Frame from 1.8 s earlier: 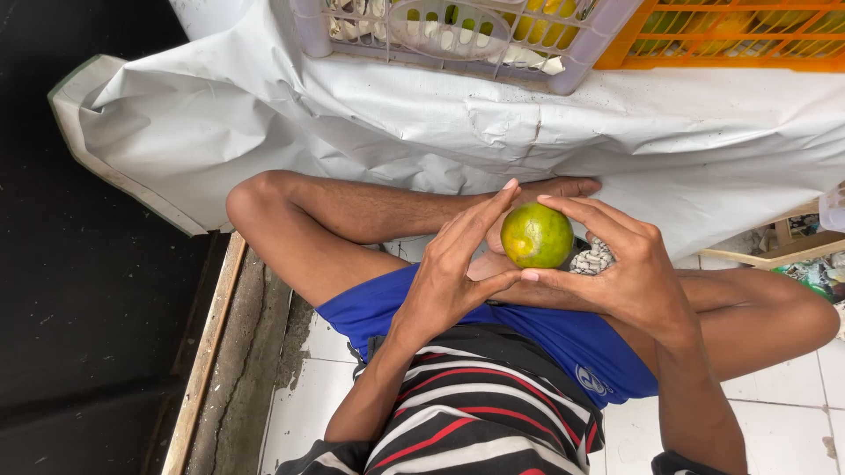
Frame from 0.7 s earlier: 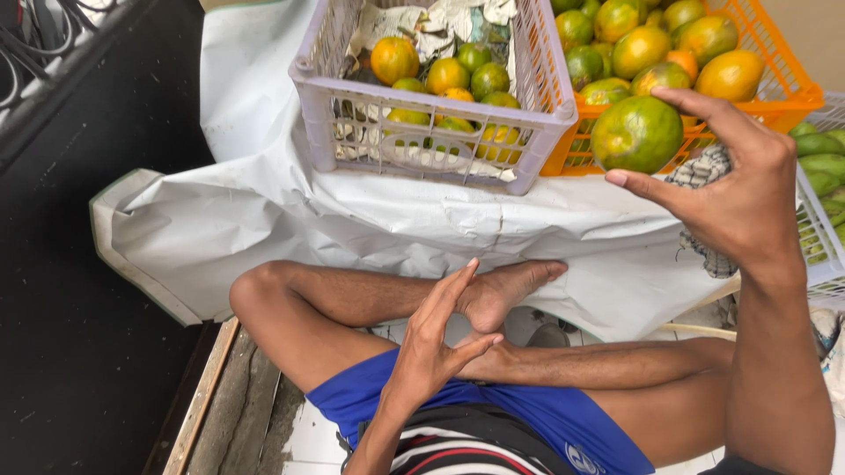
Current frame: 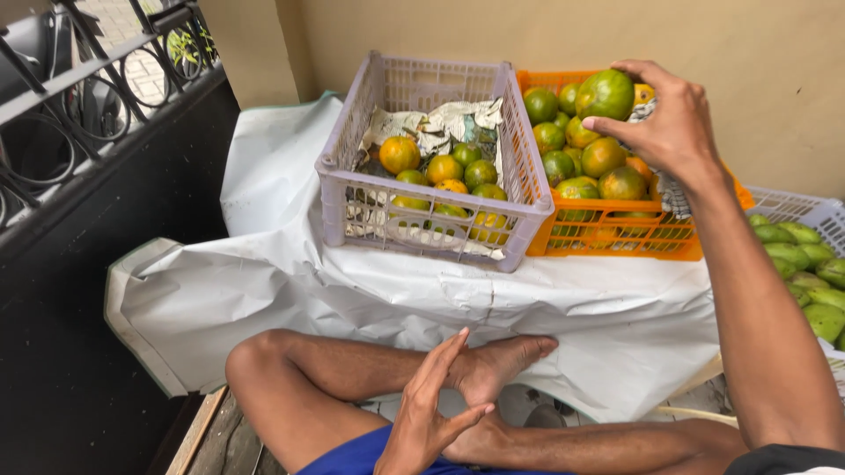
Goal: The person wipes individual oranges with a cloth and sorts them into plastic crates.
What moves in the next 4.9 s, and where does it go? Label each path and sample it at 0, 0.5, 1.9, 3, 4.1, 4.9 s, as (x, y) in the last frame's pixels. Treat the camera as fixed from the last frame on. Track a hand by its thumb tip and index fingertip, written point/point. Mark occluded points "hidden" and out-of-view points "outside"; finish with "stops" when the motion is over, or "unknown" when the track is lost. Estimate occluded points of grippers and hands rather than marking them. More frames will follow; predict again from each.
green orange: (605, 96) (579, 99) (562, 139) (556, 140) (556, 144) (555, 147)
checkered cloth: (664, 165) (654, 143) (655, 167) (651, 167) (652, 171) (653, 175)
left hand: (492, 412)/(467, 336) (490, 410)/(461, 338) (461, 376)/(449, 313) (459, 373)/(450, 318) (445, 344)/(437, 289) (416, 199)/(413, 188)
right hand: (595, 127)/(616, 70) (569, 126)/(587, 76) (556, 156)/(568, 120) (554, 155)/(560, 122) (554, 158)/(561, 124) (557, 160)/(559, 134)

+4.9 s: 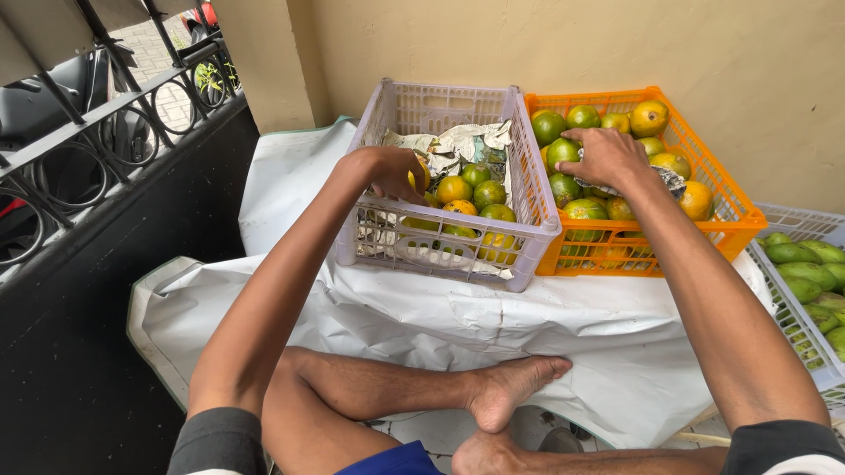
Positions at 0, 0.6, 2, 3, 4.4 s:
yellow-green orange: (420, 223) (419, 216) (473, 139) (477, 396) (482, 431)
checkered cloth: (667, 181) (631, 188) (622, 176) (543, 406) (504, 421)
left hand: (424, 208)/(421, 197) (403, 213)/(419, 209) (474, 160)/(470, 107) (484, 444)/(484, 363) (500, 461)/(489, 396)
right hand: (566, 166)/(569, 140) (570, 142)/(590, 115) (624, 150)/(634, 116) (545, 398)/(565, 369) (516, 418)/(507, 387)

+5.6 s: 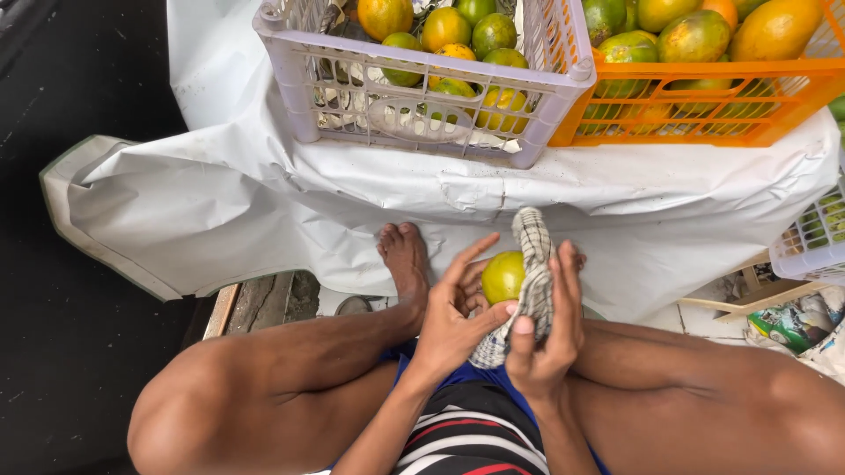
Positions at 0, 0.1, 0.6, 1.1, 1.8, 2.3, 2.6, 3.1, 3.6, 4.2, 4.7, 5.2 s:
yellow-green orange: (508, 280) (501, 278) (495, 268) (494, 282) (498, 292) (491, 289) (488, 276) (502, 258) (497, 234) (478, 260) (487, 266) (490, 267)
checkered cloth: (531, 277) (524, 278) (514, 295) (518, 291) (515, 286) (507, 286) (512, 291) (526, 275) (519, 251) (499, 276) (516, 278) (520, 281)
left hand: (519, 313)/(496, 236) (514, 320)/(497, 253) (504, 303)/(493, 239) (510, 320)/(485, 247) (486, 318)/(506, 252) (491, 312)/(494, 258) (495, 306)/(477, 242) (506, 292)/(490, 221) (509, 276)/(486, 196) (482, 290)/(470, 233) (500, 302)/(481, 229) (504, 308)/(485, 232)
right hand: (524, 314)/(550, 262) (518, 319)/(546, 283) (516, 333)/(513, 286) (530, 315)/(514, 283) (520, 300)/(516, 246) (493, 304)/(501, 264) (525, 293)/(525, 250) (533, 283)/(547, 237) (540, 247)/(527, 195) (493, 289)/(502, 250) (525, 289)/(535, 243) (535, 294)/(535, 236)

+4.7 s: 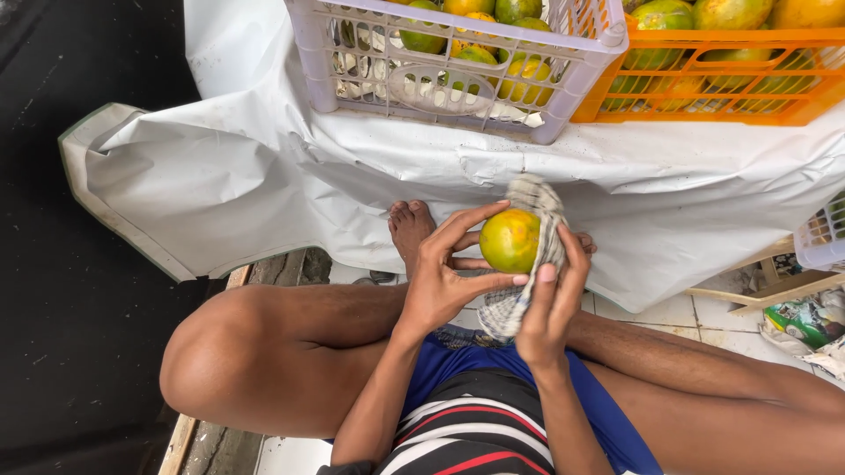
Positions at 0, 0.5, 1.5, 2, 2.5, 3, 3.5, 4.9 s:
yellow-green orange: (511, 241) (514, 243) (537, 265) (539, 266) (534, 273) (518, 272) (524, 273) (520, 240)
checkered cloth: (539, 256) (544, 257) (559, 275) (561, 275) (554, 269) (527, 266) (538, 260) (543, 264)
left hand: (523, 279)/(507, 203) (525, 284)/(510, 207) (540, 304)/(534, 223) (538, 302)/(533, 227) (538, 307)/(533, 236) (515, 299)/(519, 240) (525, 309)/(528, 233) (527, 266)/(510, 206)
right hand: (547, 267)/(559, 222) (560, 270)/(562, 213) (588, 263)/(556, 217) (592, 250)/(547, 205) (575, 245)/(529, 209) (535, 251)/(524, 218) (537, 269)/(530, 227) (526, 284)/(533, 243)

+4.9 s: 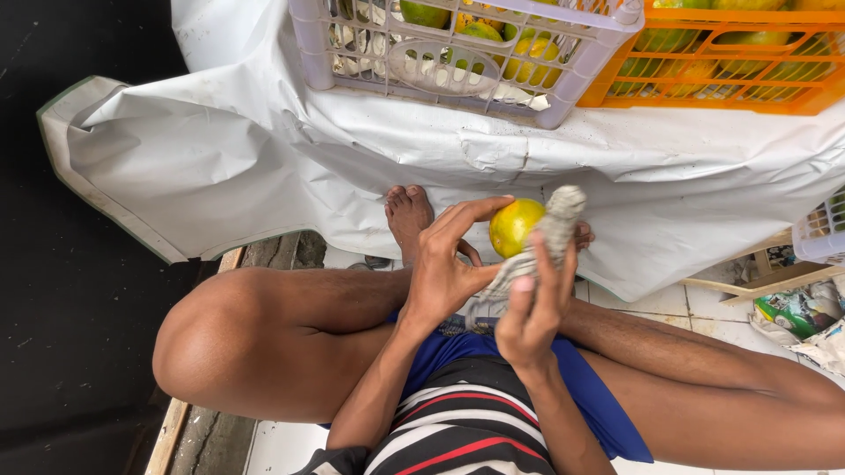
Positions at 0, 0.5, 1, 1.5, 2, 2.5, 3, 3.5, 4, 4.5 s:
yellow-green orange: (518, 228) (516, 227) (525, 238) (527, 235) (532, 247) (535, 249) (537, 248) (519, 232) (522, 228) (524, 224)
checkered cloth: (541, 253) (533, 250) (541, 270) (549, 261) (553, 258) (553, 254) (555, 258) (535, 241) (521, 233) (544, 245)
left hand: (525, 255)/(508, 193) (512, 253)/(511, 195) (525, 273)/(518, 201) (532, 277)/(520, 193) (528, 281)/(523, 216) (540, 285)/(539, 212) (535, 274)/(536, 219) (523, 251)/(516, 196) (494, 246)/(506, 190) (528, 252)/(525, 197)
right hand: (524, 274)/(532, 232) (529, 259)/(548, 215) (569, 238)/(548, 184) (571, 235)/(530, 184) (596, 221)/(549, 184) (590, 226)/(555, 182) (583, 239)/(561, 187) (524, 232)/(538, 190) (496, 246)/(508, 209) (532, 252)/(556, 206)

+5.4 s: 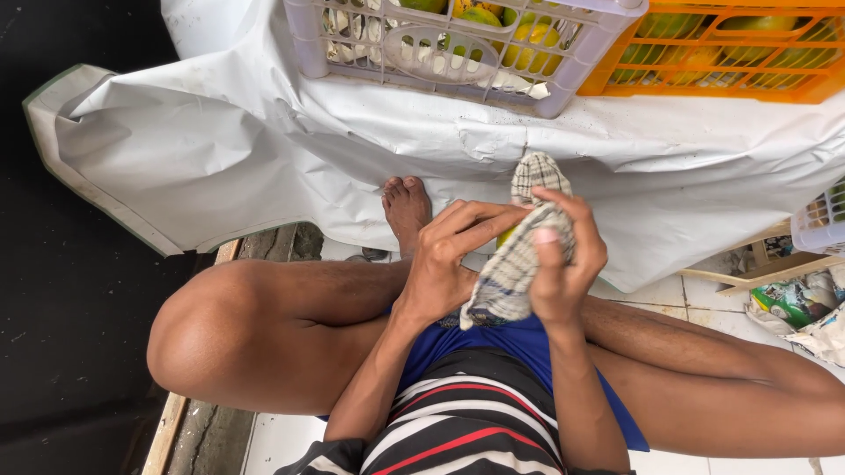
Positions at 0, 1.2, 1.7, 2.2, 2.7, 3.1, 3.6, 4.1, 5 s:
yellow-green orange: (512, 235) (524, 232) (527, 241) (518, 229) (515, 222) (520, 221) (533, 227) (535, 227) hidden
checkered cloth: (529, 248) (538, 254) (536, 256) (530, 252) (526, 248) (531, 252) (538, 279) (548, 283) (536, 242)
left hand: (525, 254)/(529, 211) (519, 251)/(529, 206) (524, 256)/(536, 210) (530, 273)/(529, 205) (515, 261)/(518, 198) (522, 256)/(507, 188) (535, 254)/(521, 196) (534, 262)/(523, 200) (511, 247)/(530, 218)
right hand: (539, 230)/(535, 194) (575, 223)/(535, 193) (549, 228)/(537, 185) (530, 238)/(533, 200) (507, 240)/(523, 200) (521, 248)/(554, 205) (561, 231)/(535, 188) (587, 228)/(579, 194) (531, 222)/(536, 208)

